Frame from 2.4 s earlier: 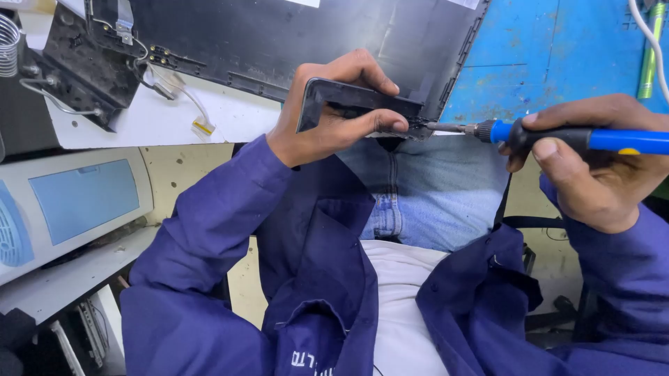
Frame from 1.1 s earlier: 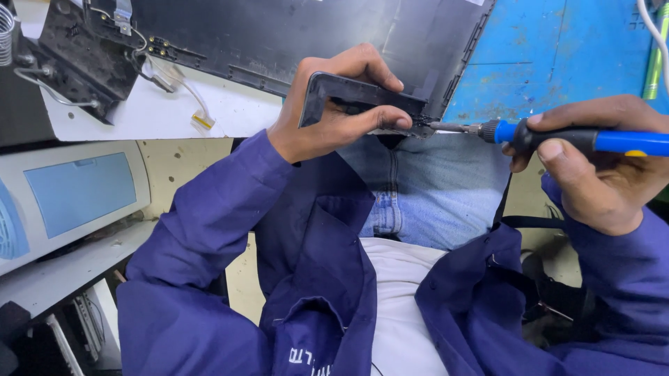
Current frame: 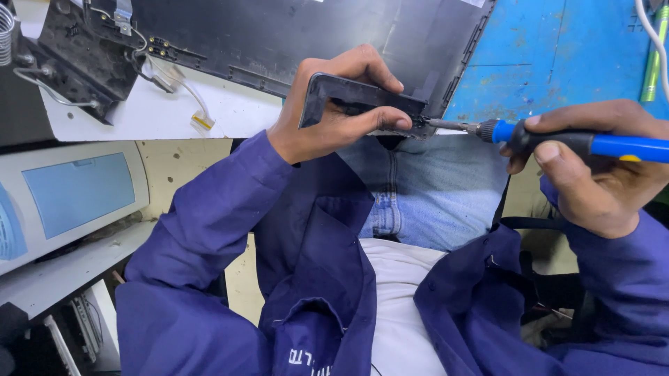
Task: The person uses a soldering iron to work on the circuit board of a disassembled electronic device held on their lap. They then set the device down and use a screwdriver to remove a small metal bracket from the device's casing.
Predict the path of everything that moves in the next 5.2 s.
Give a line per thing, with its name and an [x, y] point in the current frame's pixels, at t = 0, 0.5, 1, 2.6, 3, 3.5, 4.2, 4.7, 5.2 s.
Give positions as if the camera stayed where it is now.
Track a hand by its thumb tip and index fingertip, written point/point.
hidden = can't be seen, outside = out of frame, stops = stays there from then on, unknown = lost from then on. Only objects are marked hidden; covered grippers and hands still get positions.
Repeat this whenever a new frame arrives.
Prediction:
blue soldering iron: [562, 141] [562, 140] [596, 118] [604, 76] [559, 48] [547, 48] [544, 55] stops
black L-shaped plastic piece: [351, 90] [351, 90] [340, 83] [360, 174] [347, 100] [345, 87] [343, 86] [315, 57] [319, 60]
left hand: [411, 118]/[390, 95] [410, 117]/[391, 94] [405, 98]/[394, 84] [422, 153]/[431, 125] [386, 83]/[398, 64] [384, 76]/[389, 57] [380, 77]/[385, 61] [359, 55]/[362, 37] [358, 57]/[364, 38]
right hand: [539, 144]/[537, 120] [539, 147]/[540, 120] [592, 122]/[581, 98] [618, 80]/[582, 65] [546, 39]/[557, 45] [533, 40]/[536, 50] [534, 48]/[543, 48] [538, 48]/[548, 46] [536, 49]/[549, 48]

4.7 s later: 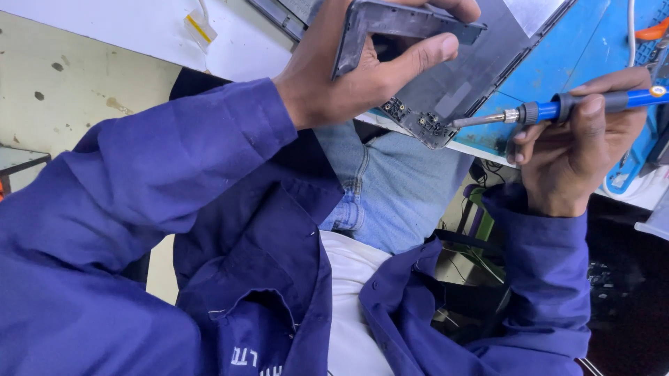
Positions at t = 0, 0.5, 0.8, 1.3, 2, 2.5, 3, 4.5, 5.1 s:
blue soldering iron: [587, 103] [584, 107] [590, 107] [593, 111] [593, 123] stops
left hand: [453, 39]/[469, 20] [449, 41]/[469, 21] [453, 43]/[468, 32] stops
right hand: [586, 100]/[580, 100] [584, 100]/[580, 101] [585, 98]/[581, 101] [581, 103]/[585, 105] [570, 127]/[581, 113] [565, 128]/[575, 114] [570, 126]/[580, 112] stops

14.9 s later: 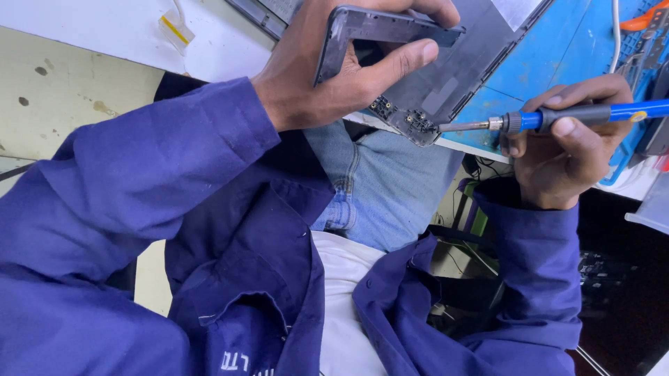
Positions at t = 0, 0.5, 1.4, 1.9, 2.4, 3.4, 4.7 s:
black L-shaped plastic piece: [375, 24] [377, 26] [384, 24] [383, 25] [384, 25] [385, 25] [403, 33]
left hand: [430, 42]/[448, 22] [435, 41]/[452, 24] [448, 41]/[456, 19] [444, 44]/[453, 21] [445, 44]/[454, 21] [447, 42]/[456, 20] [457, 60]/[465, 32]
right hand: [554, 116]/[560, 107] [555, 112]/[561, 103] [550, 123]/[552, 109] [547, 122]/[550, 108] [543, 123]/[546, 111] [544, 119]/[544, 106] [553, 109]/[548, 99]

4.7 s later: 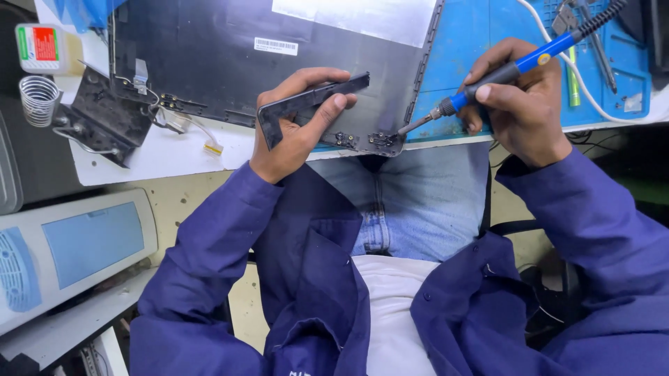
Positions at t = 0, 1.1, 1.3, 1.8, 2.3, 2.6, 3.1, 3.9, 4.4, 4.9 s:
right hand: [474, 87]/[474, 80] [472, 93]/[472, 87] [470, 94]/[471, 89] [472, 92]/[473, 86] [475, 89]/[477, 82] [488, 77]/[478, 76] [476, 85]/[482, 78] stops

